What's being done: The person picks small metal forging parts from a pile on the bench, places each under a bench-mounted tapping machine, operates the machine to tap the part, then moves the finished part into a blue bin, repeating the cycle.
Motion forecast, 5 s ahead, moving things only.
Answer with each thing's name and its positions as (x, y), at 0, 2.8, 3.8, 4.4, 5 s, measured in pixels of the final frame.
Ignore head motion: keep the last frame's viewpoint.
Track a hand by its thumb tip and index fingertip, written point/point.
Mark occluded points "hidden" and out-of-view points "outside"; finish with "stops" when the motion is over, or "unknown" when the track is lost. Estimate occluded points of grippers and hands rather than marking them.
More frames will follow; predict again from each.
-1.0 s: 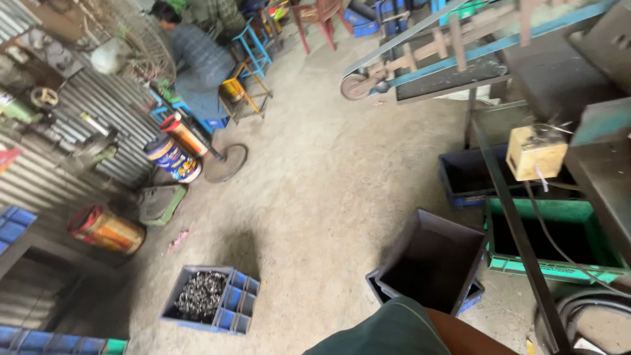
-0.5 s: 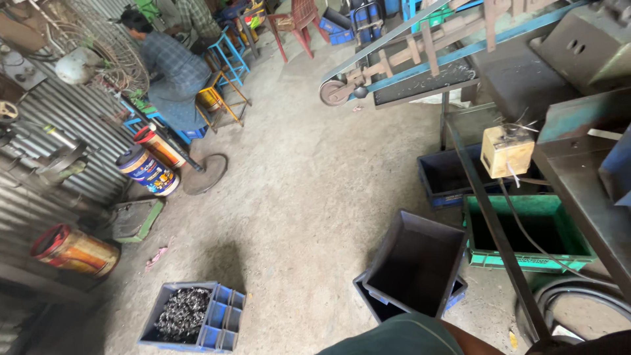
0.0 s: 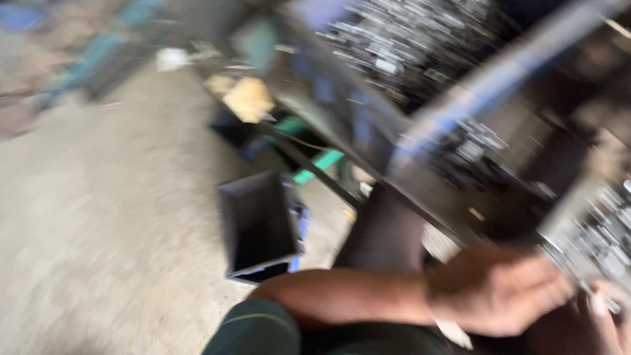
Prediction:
small metal rocker arm: hidden hidden (600, 216) (466, 240) hidden
left hand: (558, 297)/(567, 282) (578, 286)/(596, 268) (606, 211)/(605, 195) (453, 228)/(457, 238) (556, 249)/(563, 222)
right hand: outside/(613, 300) (608, 292)/(624, 280) outside/(575, 220) outside (579, 263)/outside

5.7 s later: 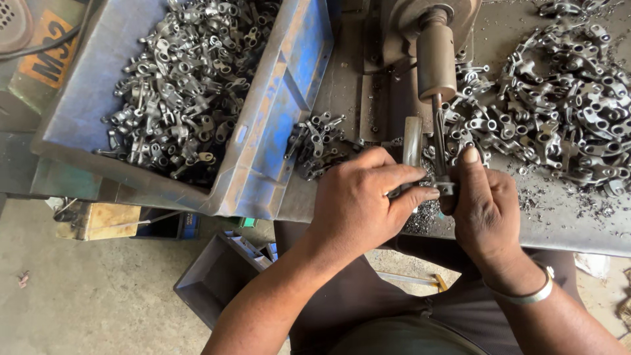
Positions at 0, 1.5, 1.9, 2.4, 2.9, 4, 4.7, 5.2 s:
shiny metal rocker arm: (440, 186) hidden (221, 42) stops
handful of metal rocker arms: hidden hidden (445, 181) (436, 164) (435, 154) hidden (344, 240) (375, 251)
small metal rocker arm: hidden hidden hidden hidden hidden outside (419, 242) (425, 251)
left hand: (436, 194)/(422, 171) (299, 93)/(270, 66) (433, 200)/(430, 172) (431, 171)/(421, 150) (437, 172)/(428, 156) (353, 201)/(343, 182) (376, 245)/(382, 223) (421, 266)/(408, 247)

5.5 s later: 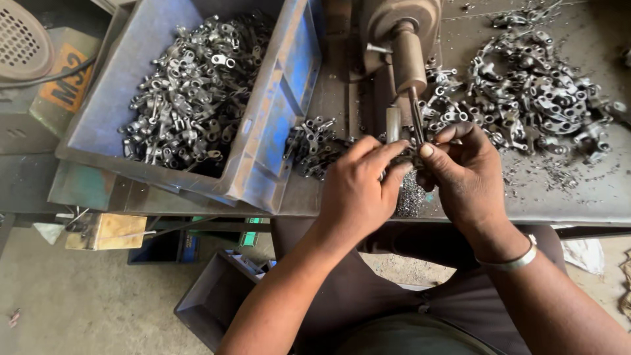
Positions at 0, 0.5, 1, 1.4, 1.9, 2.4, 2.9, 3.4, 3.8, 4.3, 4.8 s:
handful of metal rocker arms: (372, 202) (371, 159) (382, 144) (337, 220) (366, 215) hidden hidden hidden hidden (345, 211) (391, 234)
small metal rocker arm: (416, 158) (417, 155) (418, 137) (357, 190) hidden hidden hidden hidden hidden hidden hidden
small metal rocker arm: hidden hidden hidden hidden (508, 163) (422, 163) (418, 162) (412, 147) (415, 136) (357, 181) hidden
left hand: (412, 170)/(404, 145) (410, 155)/(399, 139) (415, 140)/(408, 129) (340, 184)/(346, 185) (397, 205)/(391, 194) (414, 166)/(406, 153) (411, 162)/(402, 148) (411, 152)/(402, 139) (410, 139)/(405, 125) (346, 184)/(347, 174) (416, 235)/(419, 213)
right hand: (431, 152)/(439, 149) (440, 129)/(421, 169) (435, 119)/(411, 147) (505, 135)/(521, 118) (514, 155)/(521, 141) (453, 159)/(438, 161) (442, 135)/(427, 176) (438, 123)/(415, 162) (436, 108)/(412, 144) (494, 162)/(505, 146) (466, 210)/(495, 175)

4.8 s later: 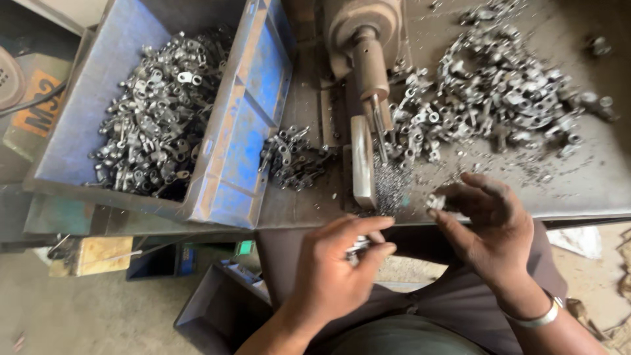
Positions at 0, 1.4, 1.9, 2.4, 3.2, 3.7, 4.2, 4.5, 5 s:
handful of metal rocker arms: (358, 247) hidden hidden hidden hidden (316, 245) (331, 239) (355, 192) (350, 172)
small metal rocker arm: (436, 203) (391, 239) (361, 200) (334, 164) (380, 181) hidden hidden hidden hidden
small metal rocker arm: hidden hidden hidden hidden hidden (464, 147) (451, 162) (397, 169) (393, 161)
right hand: (439, 213)/(466, 175) (387, 247)/(387, 245) (362, 192)/(350, 215) (373, 137)/(363, 187) (396, 156)/(376, 189) (449, 148)/(460, 127) (449, 176)/(457, 141) (409, 180)/(415, 144) (434, 153)/(403, 162)

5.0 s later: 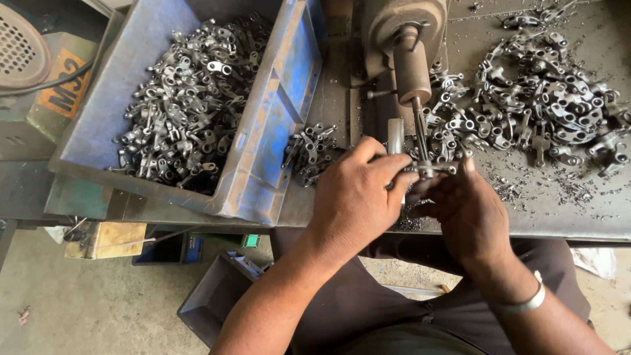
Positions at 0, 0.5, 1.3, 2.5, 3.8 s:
handful of metal rocker arms: (383, 177) (379, 157) hidden (333, 247) (386, 185)
small metal rocker arm: (427, 169) (418, 151) hidden hidden hidden
small metal rocker arm: hidden hidden (404, 242) (343, 238) hidden
small metal rocker arm: hidden hidden hidden (487, 182) (427, 175)
left hand: (413, 176)/(407, 163) (414, 159)/(404, 138) (399, 251)/(404, 235) (360, 244)/(355, 228) (420, 177)/(409, 159)
right hand: (470, 163)/(436, 170) (443, 130)/(419, 159) (418, 236)/(423, 256) (474, 184)/(491, 152) (450, 170)/(447, 167)

